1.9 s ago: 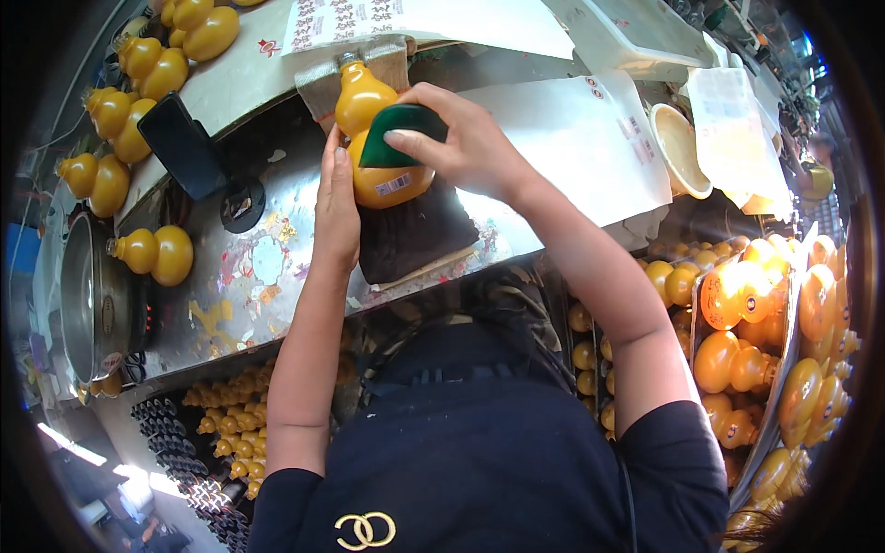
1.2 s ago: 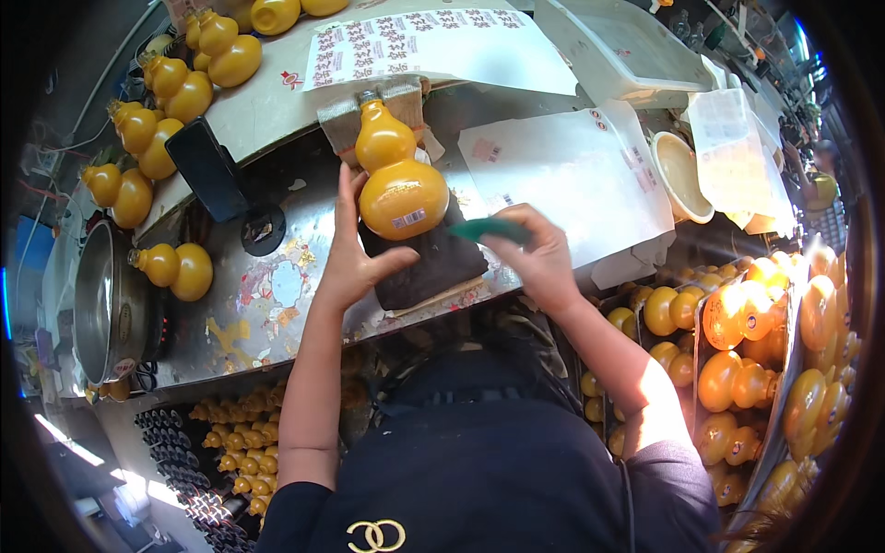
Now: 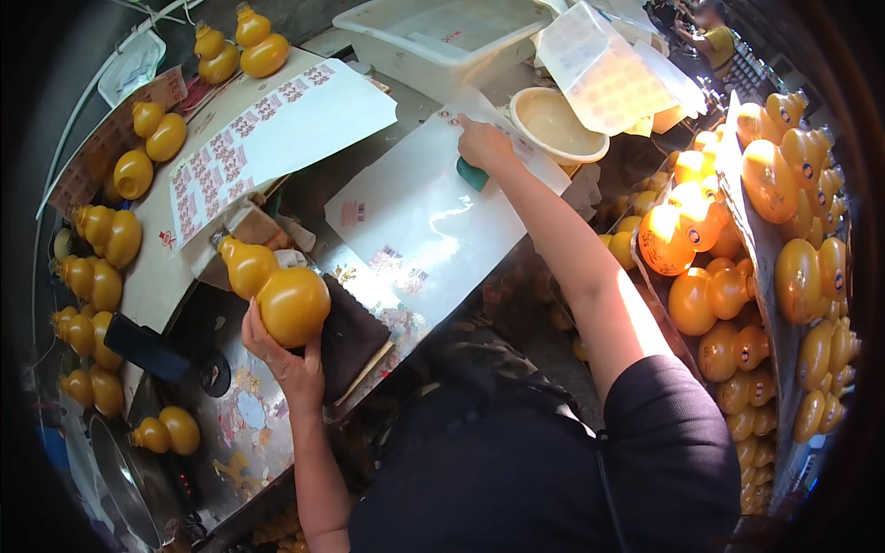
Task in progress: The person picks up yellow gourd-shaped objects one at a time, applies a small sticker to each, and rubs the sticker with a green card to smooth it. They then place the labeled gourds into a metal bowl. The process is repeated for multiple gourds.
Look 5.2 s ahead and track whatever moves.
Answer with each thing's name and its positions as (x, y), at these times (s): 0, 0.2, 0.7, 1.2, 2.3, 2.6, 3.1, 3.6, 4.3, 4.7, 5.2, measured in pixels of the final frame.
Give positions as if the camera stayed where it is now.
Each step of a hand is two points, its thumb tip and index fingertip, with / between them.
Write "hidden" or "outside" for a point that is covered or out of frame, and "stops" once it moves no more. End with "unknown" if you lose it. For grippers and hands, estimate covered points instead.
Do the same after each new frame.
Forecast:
green plastic card: (473, 171) (482, 176) (530, 287) (527, 287) (342, 292) (336, 273) (319, 285) (323, 273) (322, 274) (323, 276) (330, 279)
small round blue sticker: (455, 122) (452, 129) (497, 246) (495, 242) (266, 285) (264, 259) (250, 269) stops
left hand: (313, 326)/(254, 300) (312, 327)/(253, 302) (311, 321)/(254, 297) (331, 335)/(248, 298) (296, 322)/(249, 285) (318, 341)/(271, 286) (245, 292)/(227, 278) (246, 274)/(241, 261) stops
right hand: (469, 140)/(457, 124) (471, 146)/(449, 133) (519, 242)/(519, 244) (500, 240)/(496, 245) (271, 274)/(278, 271) (268, 253)/(278, 250) (253, 268)/(270, 256) (252, 267)/(282, 251) (250, 263)/(282, 250) (248, 264)/(281, 249) (255, 272)/(281, 249)

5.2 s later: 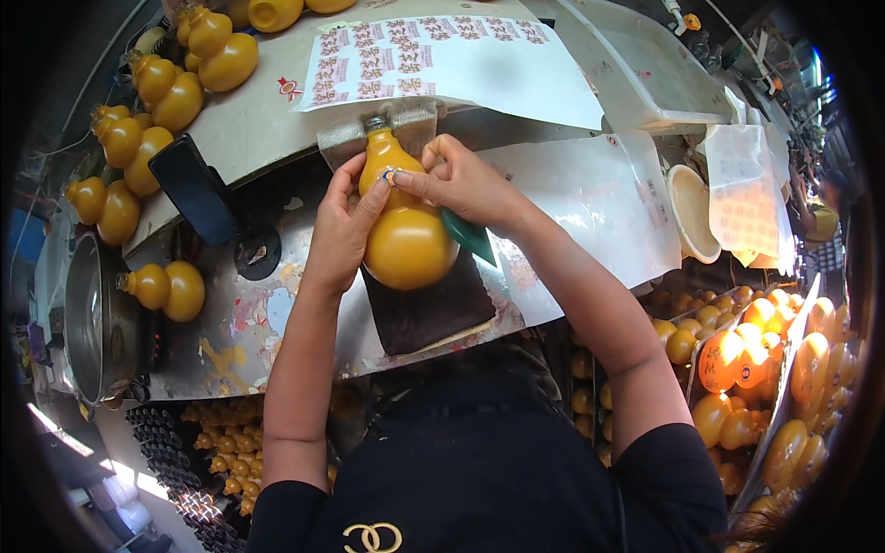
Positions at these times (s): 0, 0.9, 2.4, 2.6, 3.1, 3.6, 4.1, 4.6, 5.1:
green plastic card: (469, 232) (471, 229) (479, 227) (474, 228) (473, 221) (470, 226) (448, 152) (413, 211) (438, 159)
left hand: (384, 181)/(374, 157) (374, 171)/(381, 157) (365, 169)/(381, 155) (374, 172)/(384, 157) (358, 162)/(383, 157) (365, 161)/(391, 159) (363, 163)/(394, 158) (357, 164)/(389, 158) (385, 174)/(393, 159)
right hand: (397, 180)/(425, 170) (397, 167)/(403, 177) (398, 172)/(406, 176) (395, 168)/(399, 175) (405, 154)/(405, 175) (399, 157)/(401, 177) (458, 165)/(449, 144) (440, 215)/(424, 215) (432, 165)/(424, 143)

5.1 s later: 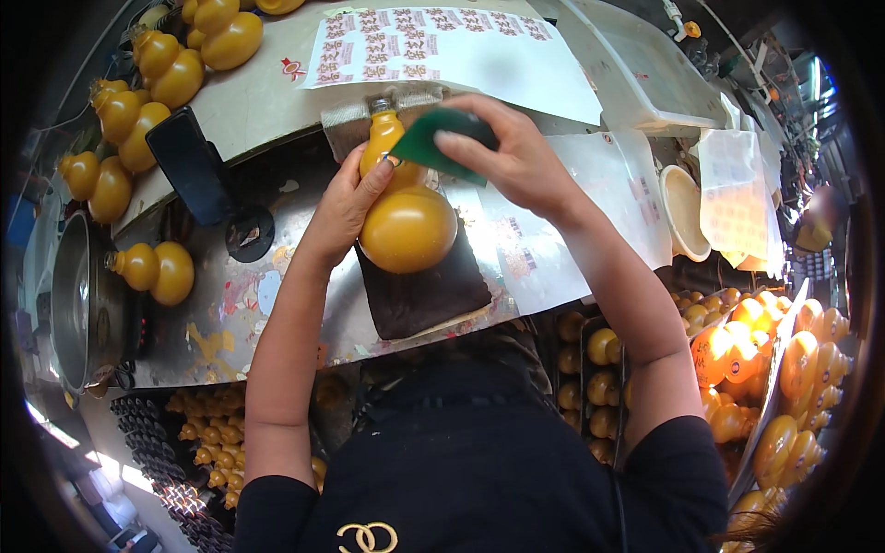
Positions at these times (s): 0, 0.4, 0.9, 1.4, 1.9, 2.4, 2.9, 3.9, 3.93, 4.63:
green plastic card: (442, 144) (412, 116) (423, 125) (417, 161) (416, 211) (500, 86) (545, 166) hidden hidden (487, 273)
red lettering decal: (476, 21) (476, 21) (476, 21) (476, 21) (476, 21) (499, 23) (505, 86) (422, 227) (422, 231) (409, 218)
left hand: (387, 157)/(394, 144) (376, 144)/(396, 143) (366, 143)/(397, 141) (360, 146)/(393, 142) (367, 154)/(393, 146) (329, 241)/(331, 208) unknown
right hand: (437, 149)/(428, 128) (409, 111)/(419, 94) (429, 143)/(424, 118) (418, 169)/(408, 147) (444, 220)/(424, 202) (494, 46)/(484, 44) (525, 114)/(518, 100) (425, 315)/(425, 256) (425, 322)/(424, 262) (432, 223)/(425, 215)

